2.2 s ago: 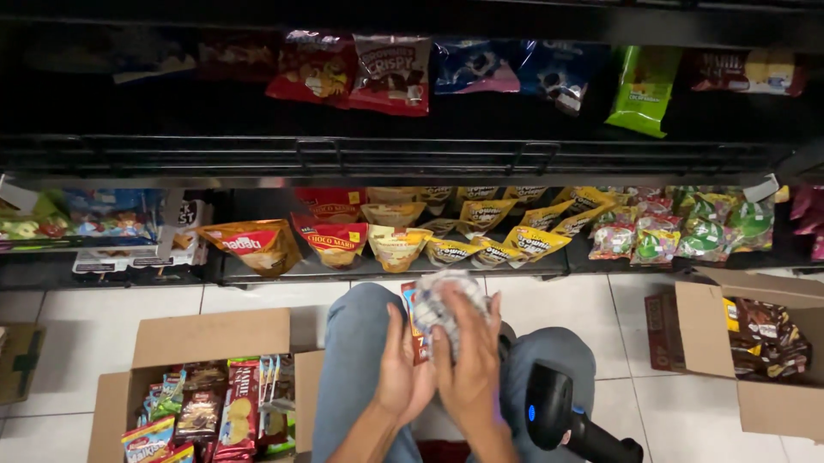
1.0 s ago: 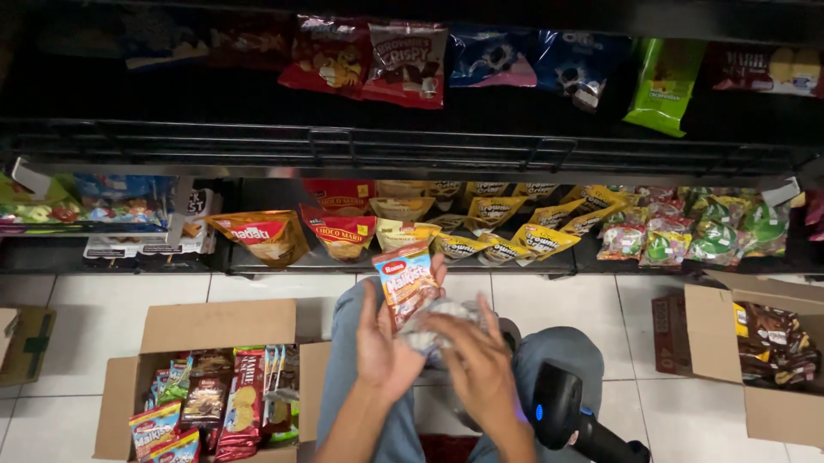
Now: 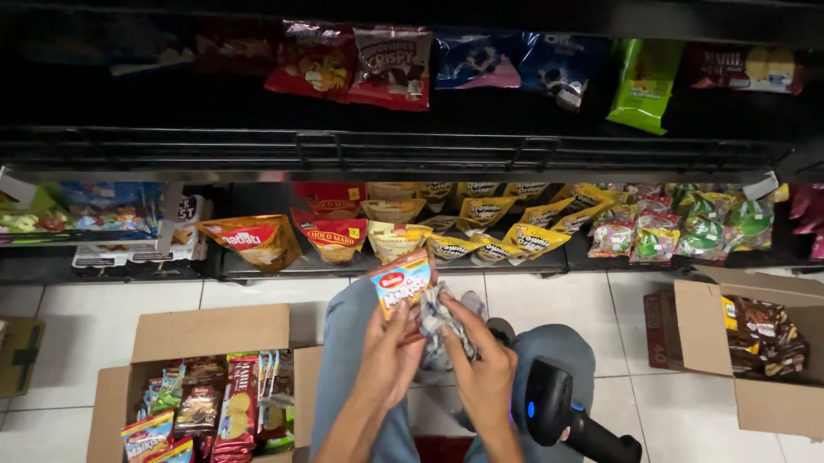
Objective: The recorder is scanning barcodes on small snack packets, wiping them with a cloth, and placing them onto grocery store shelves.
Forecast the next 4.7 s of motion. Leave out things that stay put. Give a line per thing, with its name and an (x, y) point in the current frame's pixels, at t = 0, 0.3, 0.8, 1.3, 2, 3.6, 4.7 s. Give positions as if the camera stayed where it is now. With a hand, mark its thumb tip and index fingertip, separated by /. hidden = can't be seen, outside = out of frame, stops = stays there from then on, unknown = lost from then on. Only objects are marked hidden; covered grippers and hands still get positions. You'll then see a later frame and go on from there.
brown and blue Malkist snack packet: (406, 293) (414, 316) (427, 307) (434, 323) (418, 290) (415, 270) (429, 275)
white checkered cloth: (447, 324) (466, 317) (460, 308) (445, 302) (423, 320) (367, 362) (367, 362)
black barcode scanner: (566, 413) (566, 413) (566, 413) (566, 413) (566, 413) (566, 413) (546, 405)
left hand: (404, 301)/(414, 278) (408, 311)/(416, 305) (395, 293)/(441, 280) (409, 305)/(441, 292) (388, 296)/(424, 280) (372, 247)/(434, 235) (402, 264)/(446, 252)
right hand: (447, 330)/(452, 299) (476, 325)/(482, 295) (447, 332)/(440, 304) (443, 322)/(438, 296) (421, 340)/(410, 319) unknown

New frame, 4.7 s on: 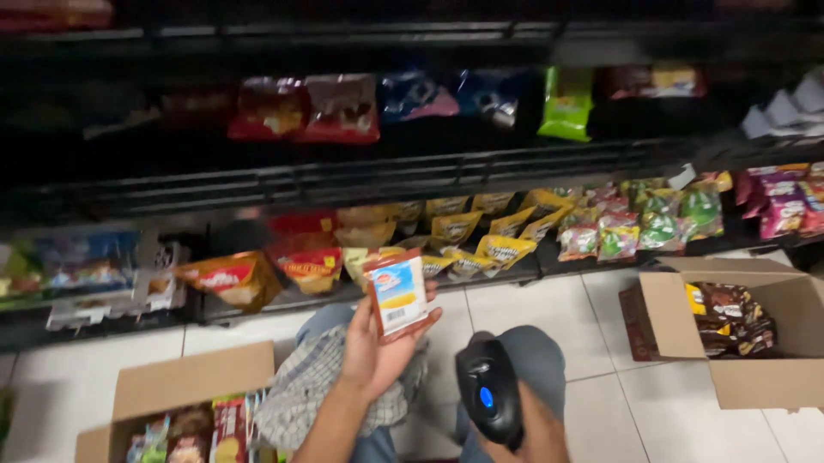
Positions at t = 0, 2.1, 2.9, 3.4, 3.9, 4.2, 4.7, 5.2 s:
white checkered cloth: (328, 386) (328, 386) (328, 386) (328, 386) (328, 386) (286, 447) (296, 429) (302, 426)
black barcode scanner: (491, 392) hidden hidden (560, 411) stops
left hand: (371, 287)/(412, 271) outside outside (438, 227)/(440, 183) (189, 417)/(186, 406) outside (182, 445)/(165, 455) (271, 423)/(251, 420)

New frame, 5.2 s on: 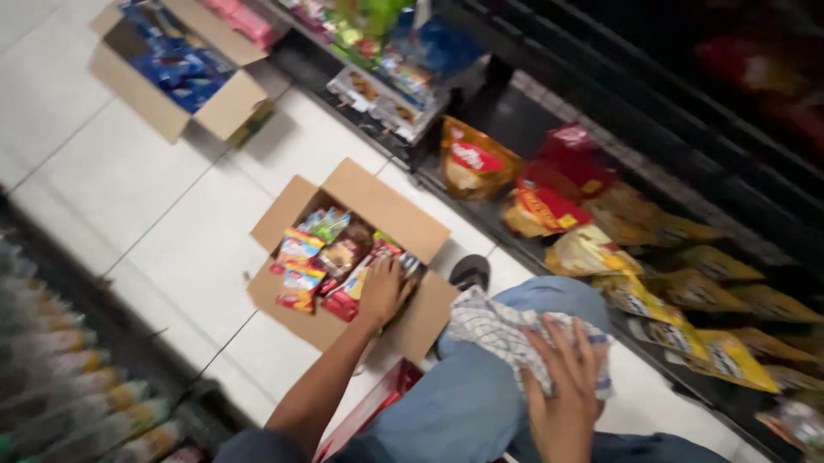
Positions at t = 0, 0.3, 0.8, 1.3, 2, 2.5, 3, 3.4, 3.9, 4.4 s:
white checkered cloth: (518, 337) (516, 337) (532, 346) (529, 348) (532, 351) (580, 373) (644, 419) (729, 414) (720, 411) (792, 389)
red, yellow and blue Malkist snack packet: (300, 288) (300, 288) (300, 288) (300, 288) (299, 284) (326, 287) (634, 280) (764, 371) (791, 387) outside
left hand: (407, 279)/(396, 263) (407, 291)/(403, 266) (407, 285)/(400, 267) (340, 259)/(330, 253) (315, 277)/(274, 285) (324, 269)/(327, 280) (616, 283)/(617, 264) (689, 356)/(721, 360) (682, 347)/(745, 389) (723, 346)/(766, 368)
right hand: (524, 367)/(527, 331) (523, 370)/(530, 333) (560, 382)/(573, 360) (552, 379)/(565, 360) (562, 382)/(575, 365) (641, 407)/(647, 384) (656, 449)/(717, 430) (708, 418)/(821, 407) (736, 418)/(796, 408) (804, 406)/outside

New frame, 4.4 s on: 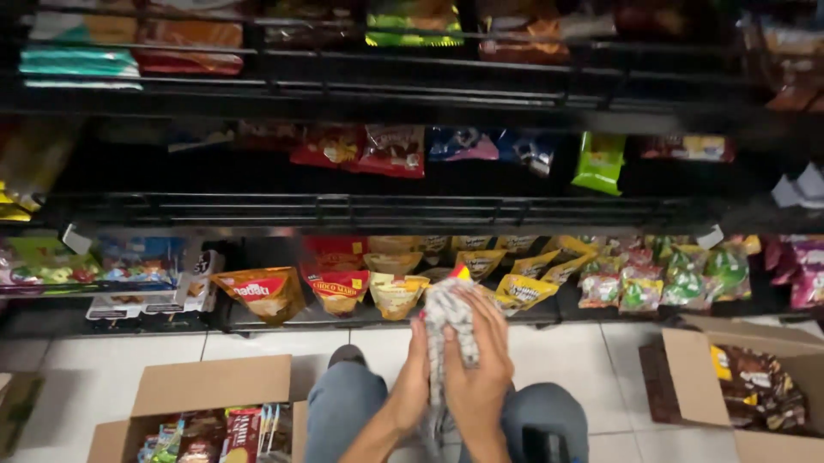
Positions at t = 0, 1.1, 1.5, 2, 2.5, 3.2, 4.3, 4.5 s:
white checkered cloth: (449, 322) (455, 324) (440, 334) (418, 334) (412, 337) (421, 354) (420, 327) (421, 325)
red, yellow and blue Malkist snack packet: (460, 280) (443, 301) (435, 299) (415, 290) (396, 281) (379, 287) (406, 282) (416, 283)
left hand: (414, 323)/(460, 311) (408, 291)/(457, 291) (398, 287)/(442, 288) (377, 282)/(423, 286) (392, 287)/(401, 276) (369, 278)/(374, 262) (364, 278)/(404, 277) (388, 288)/(413, 286)
right hand: (454, 329)/(467, 296) (456, 327)/(466, 293) (438, 326)/(445, 297) (415, 343)/(418, 310) (410, 349)/(405, 312) (432, 331)/(440, 308) (400, 347)/(393, 315) (417, 334)/(416, 305)

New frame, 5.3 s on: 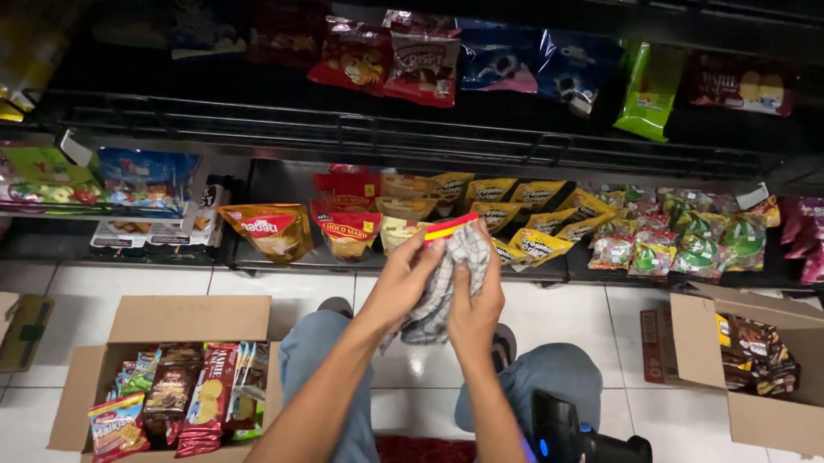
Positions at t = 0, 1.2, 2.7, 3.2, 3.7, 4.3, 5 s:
white checkered cloth: (444, 283) (375, 303) (348, 349) stops
black barcode scanner: (570, 432) (570, 432) (513, 372) (507, 370) (525, 381) hidden hidden
red, yellow and blue Malkist snack packet: (449, 240) (308, 208) (456, 246) (460, 250) (468, 273) (484, 315) (758, 148)
left hand: (440, 243)/(452, 238) (281, 200)/(308, 191) (442, 251)/(454, 244) (450, 252)/(459, 246) (454, 266)/(462, 249) (471, 314)/(482, 287) (437, 256)/(457, 256)
right hand: (460, 265)/(473, 230) (385, 311)/(397, 274) (503, 406)/(513, 381) (505, 401)/(522, 363) (551, 374)/(552, 359) (509, 345)/(509, 332) (730, 192)/(814, 150)

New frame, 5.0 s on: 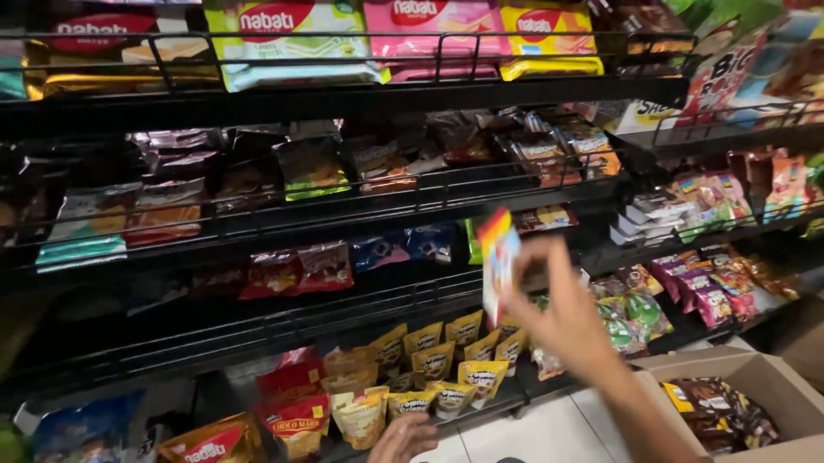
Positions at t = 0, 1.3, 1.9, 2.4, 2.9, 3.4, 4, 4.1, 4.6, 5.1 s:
left hand: (401, 423)/(420, 415) (414, 426)/(428, 428) (412, 421)/(426, 423) (408, 425)/(422, 424) outside outside outside outside outside outside
right hand: (500, 293)/(525, 257) (462, 151)/(479, 110) (470, 157)/(491, 114) (478, 149)/(499, 148) outside outside outside outside outside outside

